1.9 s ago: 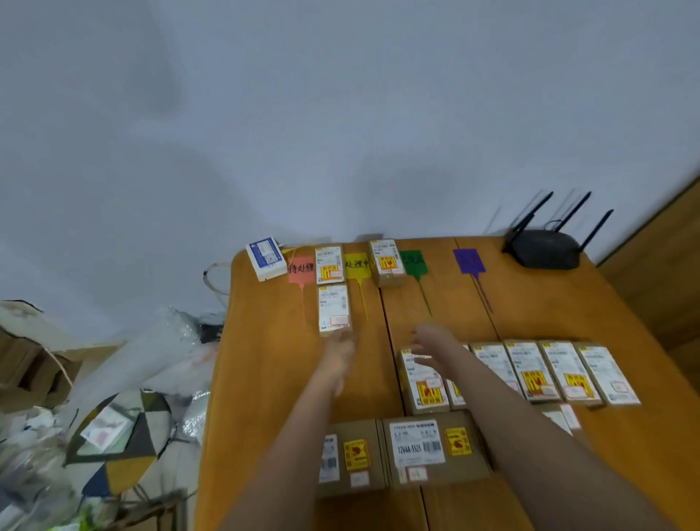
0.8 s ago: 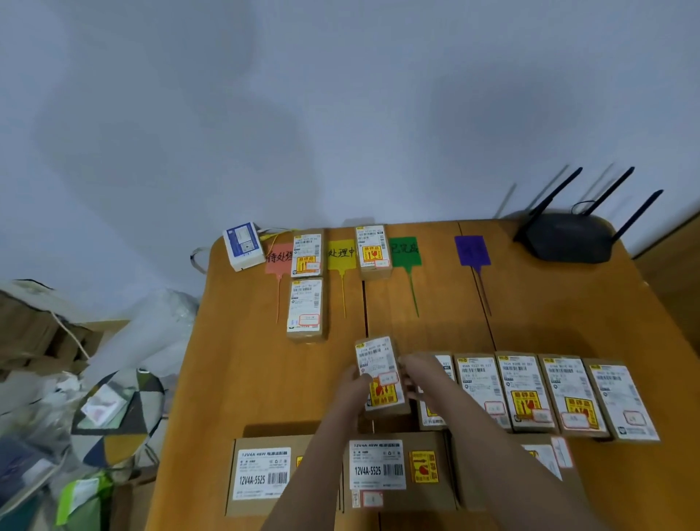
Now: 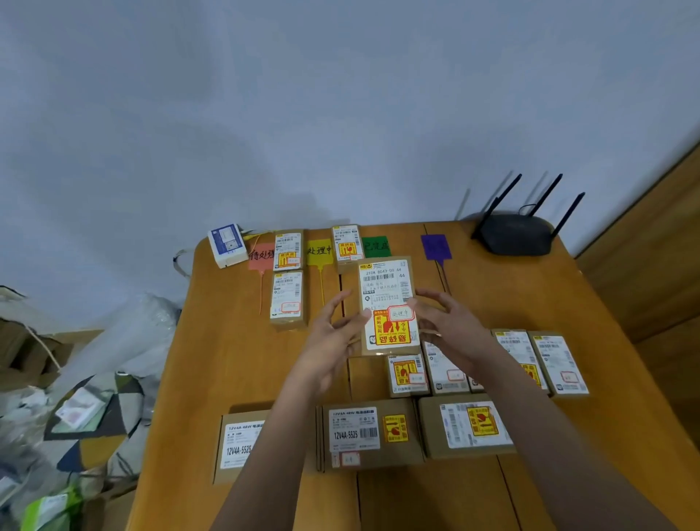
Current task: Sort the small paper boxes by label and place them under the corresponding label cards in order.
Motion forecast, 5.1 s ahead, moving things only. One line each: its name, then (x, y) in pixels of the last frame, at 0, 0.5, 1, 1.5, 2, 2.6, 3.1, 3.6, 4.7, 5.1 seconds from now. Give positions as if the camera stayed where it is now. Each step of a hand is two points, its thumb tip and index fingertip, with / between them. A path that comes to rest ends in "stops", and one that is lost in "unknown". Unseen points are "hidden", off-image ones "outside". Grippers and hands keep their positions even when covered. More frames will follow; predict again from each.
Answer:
small box with white label and yellow fragile sticker: (387, 305) (473, 308) (515, 296) (475, 309) (386, 319) (354, 292) (354, 286) stops
small box with white label and yellow fragile sticker: (407, 370) (407, 370) (407, 370) (407, 370) (407, 370) (407, 370) (407, 370) (407, 370) (348, 297) (342, 308)
left hand: (371, 319)/(356, 294) (472, 316)/(448, 301) (520, 305)/(490, 286) (475, 314)/(453, 301) (375, 322)/(364, 314) (352, 293)/(346, 289) (348, 288)/(340, 285) (350, 328)/(353, 334) (339, 318)/(314, 265) (321, 336)/(304, 297)
right hand: (408, 305)/(411, 294) (491, 311)/(487, 295) (537, 295)/(527, 283) (501, 306)/(491, 292) (405, 321)/(407, 311) (364, 291)/(364, 288) (363, 287)/(369, 284) (415, 326)/(412, 331) (365, 310)/(370, 272) (359, 329)/(362, 294)

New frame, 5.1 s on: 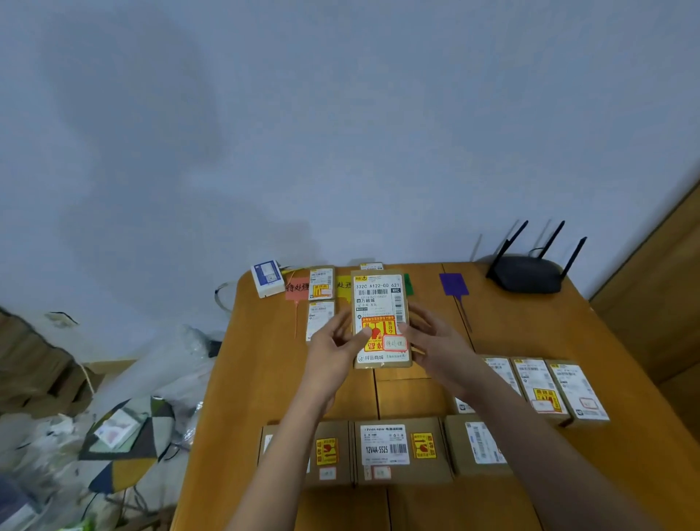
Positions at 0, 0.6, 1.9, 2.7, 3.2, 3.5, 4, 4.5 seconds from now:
small box with white label and yellow fragile sticker: (381, 319) (443, 316) (492, 324) (332, 368) (321, 374) stops
left hand: (369, 332)/(353, 305) (444, 324)/(430, 304) (501, 324)/(480, 312) (324, 369)/(325, 358) (316, 368)/(311, 358) (315, 368)/(314, 357) (295, 359)/(292, 350) (377, 374)/(383, 365)
right hand: (399, 328)/(400, 303) (475, 315)/(473, 300) (518, 320)/(514, 311) (342, 366)/(342, 363) (322, 369)/(326, 370) (325, 366)/(322, 369) (341, 351)/(342, 354) (439, 386)/(429, 389)

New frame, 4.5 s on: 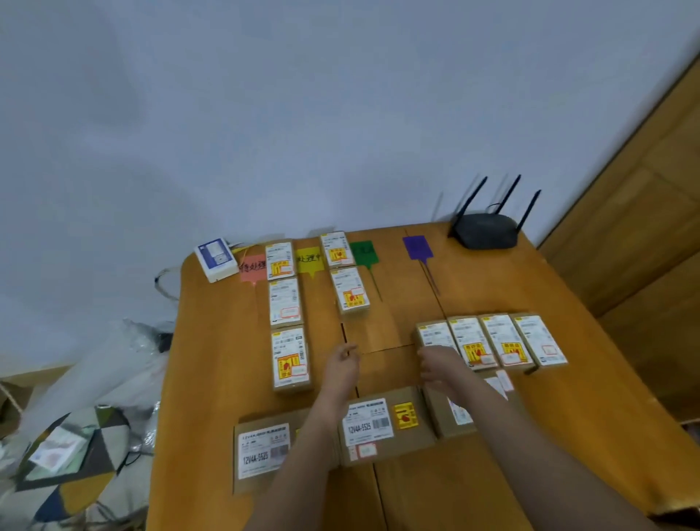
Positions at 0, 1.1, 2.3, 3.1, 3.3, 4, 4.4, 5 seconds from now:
small box with plain white label: (437, 339) (443, 349) (477, 268) (494, 271) (464, 277) (405, 253) (395, 245) (394, 245)
left hand: (356, 356)/(361, 345) (440, 334)/(450, 335) (480, 271)/(455, 257) (506, 271)/(481, 261) (469, 276)/(448, 267) (402, 253)/(393, 246) (396, 250)/(389, 240) (414, 269)/(408, 271)
right hand: (421, 358)/(412, 364) (453, 314)/(452, 337) (504, 269)/(496, 258) (520, 265)/(511, 258) (487, 271)/(481, 267) (420, 252)/(414, 252) (405, 248)/(401, 244) (449, 271)/(446, 272)

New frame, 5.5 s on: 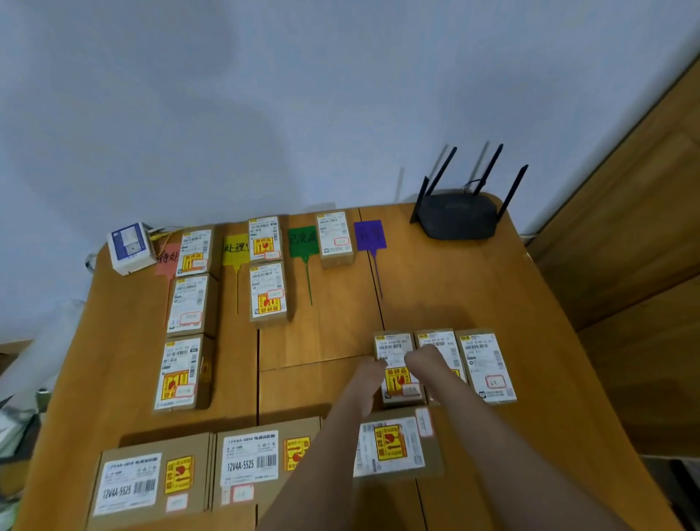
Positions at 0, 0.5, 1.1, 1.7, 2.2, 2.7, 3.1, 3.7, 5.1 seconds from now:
small box with white label and yellow fragile sticker: (397, 368) (360, 309) (262, 329) (137, 353) (198, 359) (329, 325) (351, 297) (343, 284) (349, 288)
left hand: (387, 361)/(395, 365) (352, 321)/(337, 310) (219, 377)/(194, 338) (60, 401)/(51, 360) (141, 384)/(135, 356) (308, 340)/(296, 323) (338, 301)/(331, 287) (339, 283)/(336, 268) (424, 357)/(435, 357)
right hand: (413, 363)/(413, 357) (386, 304)/(385, 294) (268, 345)/(279, 313) (117, 378)/(132, 345) (191, 384)/(201, 360) (351, 331)/(348, 314) (368, 300)/(368, 291) (355, 286)/(357, 281) (497, 356)/(489, 355)

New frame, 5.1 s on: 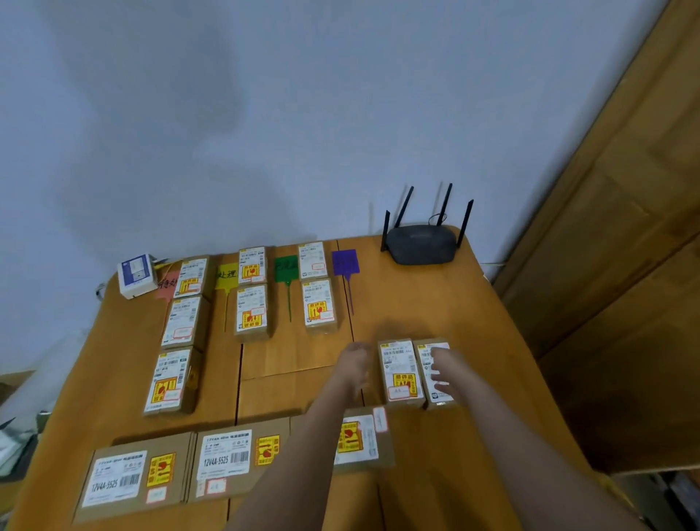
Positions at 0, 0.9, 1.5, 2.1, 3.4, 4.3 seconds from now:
small box with white label and yellow fragile sticker: (400, 371) (396, 361) (360, 281) (271, 282) (265, 311) (378, 271)
left hand: (370, 350)/(379, 350) (389, 335)/(397, 343) (358, 275)/(342, 266) (246, 288)/(239, 276) (233, 309)/(226, 298) (371, 279)/(365, 270)
right hand: (434, 350)/(432, 353) (403, 336)/(399, 341) (371, 266)/(375, 257) (262, 281)/(272, 262) (265, 330)/(277, 312) (384, 277)/(391, 271)

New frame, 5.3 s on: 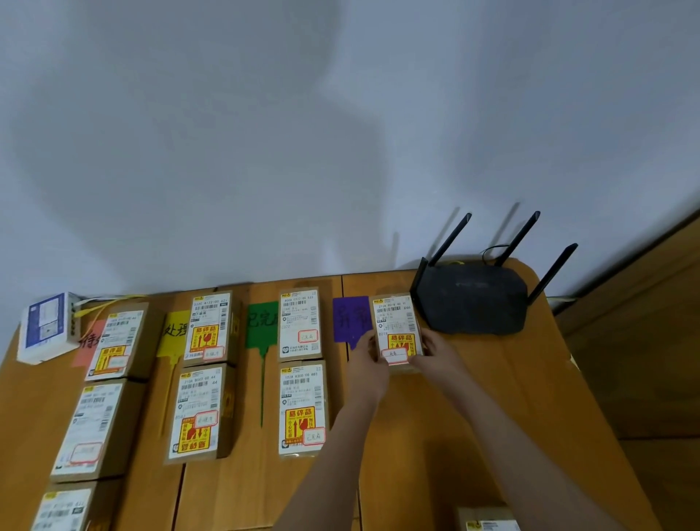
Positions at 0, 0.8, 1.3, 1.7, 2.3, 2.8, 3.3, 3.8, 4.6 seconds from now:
small box with plain white label: (490, 521) (490, 521) outside outside outside outside outside (418, 468) (413, 411)
left hand: (388, 355)/(381, 331) (404, 433)/(397, 405) outside outside outside outside outside (412, 530)/(414, 495) (409, 444)/(403, 417)
right hand: (408, 361)/(413, 329) (470, 437)/(475, 405) outside outside outside outside outside (442, 513)/(442, 491) (432, 436)/(432, 412)

